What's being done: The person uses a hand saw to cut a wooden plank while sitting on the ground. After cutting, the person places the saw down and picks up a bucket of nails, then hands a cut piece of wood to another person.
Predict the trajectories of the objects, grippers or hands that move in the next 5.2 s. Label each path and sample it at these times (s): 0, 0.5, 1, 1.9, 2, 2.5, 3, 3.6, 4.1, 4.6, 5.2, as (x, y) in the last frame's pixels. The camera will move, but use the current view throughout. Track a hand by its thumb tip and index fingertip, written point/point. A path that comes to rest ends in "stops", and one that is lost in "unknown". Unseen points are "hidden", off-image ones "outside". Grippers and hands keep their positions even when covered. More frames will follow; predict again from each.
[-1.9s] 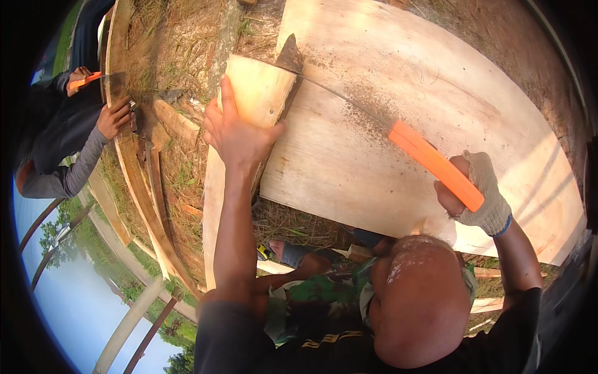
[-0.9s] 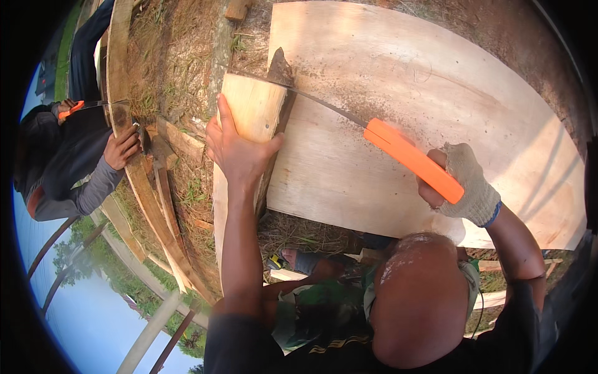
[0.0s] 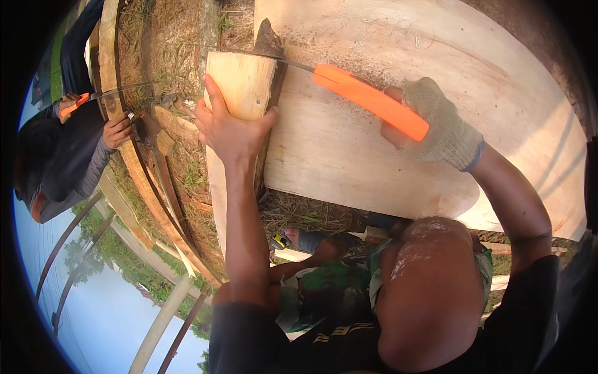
orange-handled pruning saw: (325, 76) (318, 80) (394, 126) (290, 69) (337, 88) (389, 108) (333, 80) (349, 109) (326, 116) (282, 121) (359, 119)
long tapered wooden plank: (219, 173) (217, 173) (216, 173) (218, 168) (218, 171) (216, 169) (243, 171) (231, 212) (214, 216) (204, 222) (216, 218)
left hand: (267, 113)/(204, 78) (266, 115)/(204, 81) (263, 119)/(199, 84) (271, 111)/(208, 75) (267, 118)/(208, 80) (263, 119)/(203, 81) (265, 117)/(209, 75) (249, 150)/(170, 101) (224, 159)/(151, 118) (205, 160)/(146, 128) (265, 163)/(209, 119)
right hand: (390, 130)/(391, 120) (378, 131)/(382, 124) (431, 156)/(432, 149) (366, 116)/(376, 111) (395, 138)/(400, 131) (442, 156)/(441, 147) (392, 128)/(402, 123) (418, 178)/(424, 177) (398, 176)/(409, 170) (347, 172)/(355, 169) (415, 182)/(402, 152)

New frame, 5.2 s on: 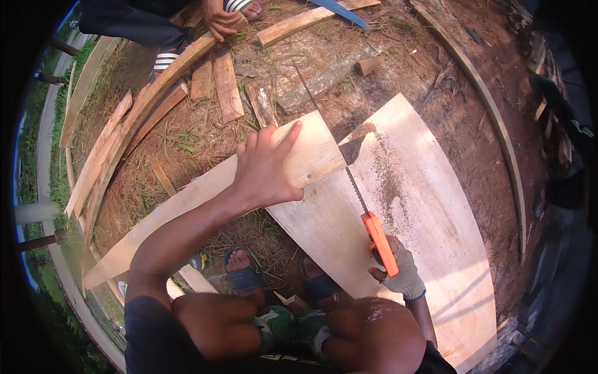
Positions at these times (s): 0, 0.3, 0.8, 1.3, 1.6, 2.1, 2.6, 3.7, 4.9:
orange-handled pruning saw: (365, 211) (366, 220) (366, 220) (366, 220) (366, 220) (406, 212) (406, 212) (390, 197) (400, 249)
long tapered wooden plank: (206, 192) (204, 205) (205, 212) (208, 211) (215, 209) (263, 179) (270, 175) (282, 178) (295, 181)
small brown wooden block: (369, 65) (369, 65) (364, 60) (373, 157) (361, 191) hidden hidden hidden hidden
left hand: (293, 190)/(296, 124) (298, 202)/(300, 134) (300, 212)/(302, 145) (289, 210)/(291, 139) (295, 207)/(297, 134) (344, 187)/(348, 123) (346, 178)/(350, 117) (334, 178)/(339, 117) (344, 183)/(347, 120)
right hand: (373, 271)/(376, 247) (418, 184)/(418, 160) (356, 68)/(364, 67) (376, 185)/(372, 168) (355, 196)/(353, 180) (445, 240)/(418, 225) (405, 257)/(411, 249) (395, 250)/(399, 247) (416, 288)/(414, 276)

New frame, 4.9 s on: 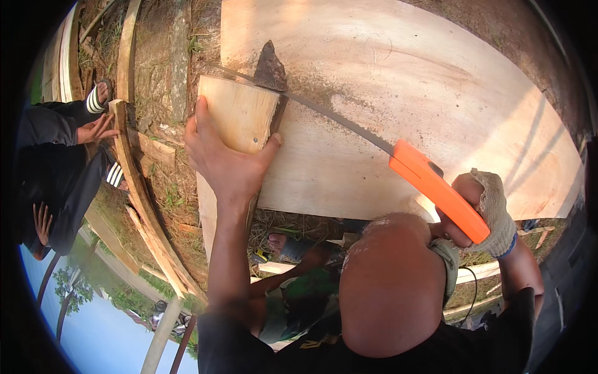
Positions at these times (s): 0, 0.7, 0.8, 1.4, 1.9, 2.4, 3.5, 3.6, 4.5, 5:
orange-handled pruning saw: (394, 153) (374, 140) (370, 127) (376, 141) (326, 109) (314, 106) (311, 110) (333, 126) (310, 102) (303, 99)
long tapered wooden plank: (208, 201) (210, 201) (211, 196) (207, 200) (208, 194) (208, 200) (244, 207) (243, 212) (237, 203) (244, 203)
left hand: (267, 136)/(197, 100) (269, 138)/(197, 101) (271, 134)/(198, 96) (264, 138)/(193, 102) (265, 138)/(195, 99) (264, 138)/(193, 102) (255, 135)/(188, 99) (254, 137)/(186, 101) (258, 135)/(189, 95) (260, 137)/(194, 93)
right hand: (438, 203)/(427, 190) (427, 191)/(422, 182) (425, 178)/(417, 168) (414, 183)/(415, 178) (399, 175)/(401, 170) (381, 160)/(380, 152) (377, 168)/(380, 157) (387, 178)/(392, 166) (376, 148)/(366, 141) (375, 153)/(371, 144)

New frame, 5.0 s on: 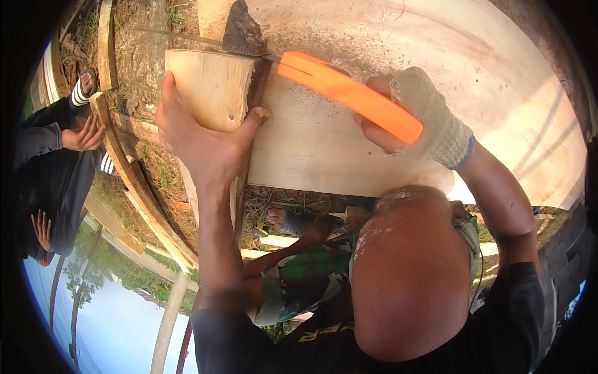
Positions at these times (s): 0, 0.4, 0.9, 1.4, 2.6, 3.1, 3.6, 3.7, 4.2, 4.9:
orange-handled pruning saw: (294, 66) (327, 80) (409, 114) (316, 70) (353, 57) (355, 77) stops
long tapered wooden plank: (234, 192) (234, 195) (196, 197) (192, 190) (194, 189) (216, 192) (219, 218) (217, 237) (225, 217) (225, 213)
left hand: (247, 113)/(164, 75) (247, 114)/(163, 80) (256, 113)/(169, 79) (251, 106)/(165, 74) (263, 110)/(179, 77) (212, 182)/(171, 169) (218, 257)/(198, 262) (213, 265)/(197, 269) (190, 226)/(189, 224) (185, 184)/(187, 178)
right hand: (381, 129)/(376, 119) (408, 141)/(404, 134) (440, 163)/(434, 153) (403, 131)/(398, 127) (425, 123)/(414, 104) (195, 98)/(165, 48) (188, 83)/(213, 44) (185, 76)/(200, 40) (183, 28)/outside (220, 147)/(193, 121)

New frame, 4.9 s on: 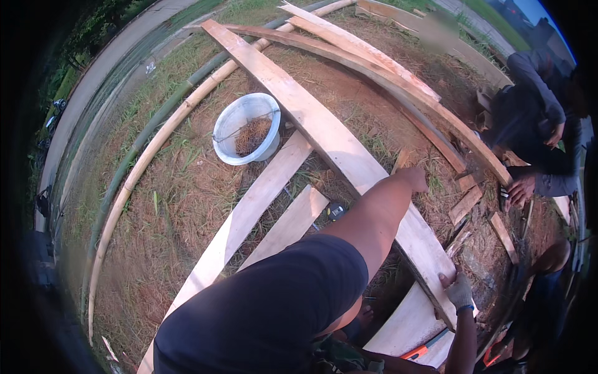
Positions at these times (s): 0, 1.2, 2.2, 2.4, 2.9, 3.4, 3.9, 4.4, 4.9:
long tapered wooden plank: (360, 168) (413, 226) (403, 213) (397, 206) (382, 192) (348, 142) (390, 151) (403, 179) (371, 138)
left hand: (426, 194)/(420, 187) (401, 160)/(393, 161) (401, 165)/(391, 166) (404, 169)/(394, 166) (407, 181)/(398, 165) (389, 153)/(388, 127) (344, 135)/(331, 142) (329, 110)/(339, 115) (346, 111)/(354, 117)
right hand: (443, 280)/(456, 270) (446, 266)/(451, 267) (448, 267)/(451, 272) (448, 270)/(452, 273) (434, 284)/(457, 258) (438, 284)/(459, 247) (463, 246)/(476, 207) (445, 242)/(456, 210) (449, 248)/(461, 216)

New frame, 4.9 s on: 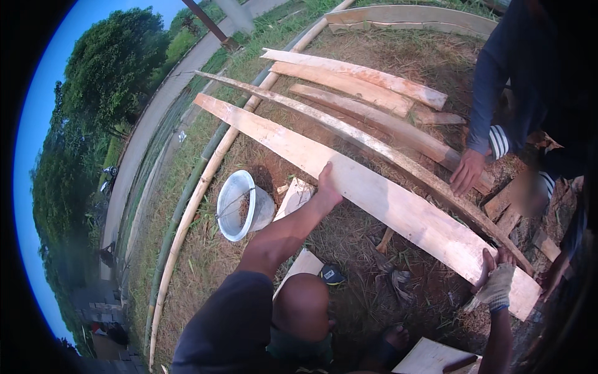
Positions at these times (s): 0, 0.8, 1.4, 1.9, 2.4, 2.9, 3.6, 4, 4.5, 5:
long tapered wooden plank: (360, 184) (373, 172) (420, 203) (421, 194) (449, 209) (453, 208) (463, 218) (413, 178) (414, 186) (404, 176)
left hand: (329, 160)/(344, 160) (339, 142)/(350, 146) (312, 132)/(319, 142) (336, 162)/(327, 150) (338, 157)/(329, 158) (340, 164)/(330, 167) (352, 165)/(341, 165) (366, 192)/(358, 180) (373, 176)/(365, 175) (378, 154)/(366, 140)
right hand: (477, 288)/(488, 249) (471, 287)/(485, 247) (464, 265)/(475, 229) (460, 251)/(468, 218) (526, 279)/(528, 282) (524, 269)/(525, 275) (525, 276)/(524, 275) (523, 281)/(526, 280) (516, 289)/(523, 287) (502, 319)/(512, 309)

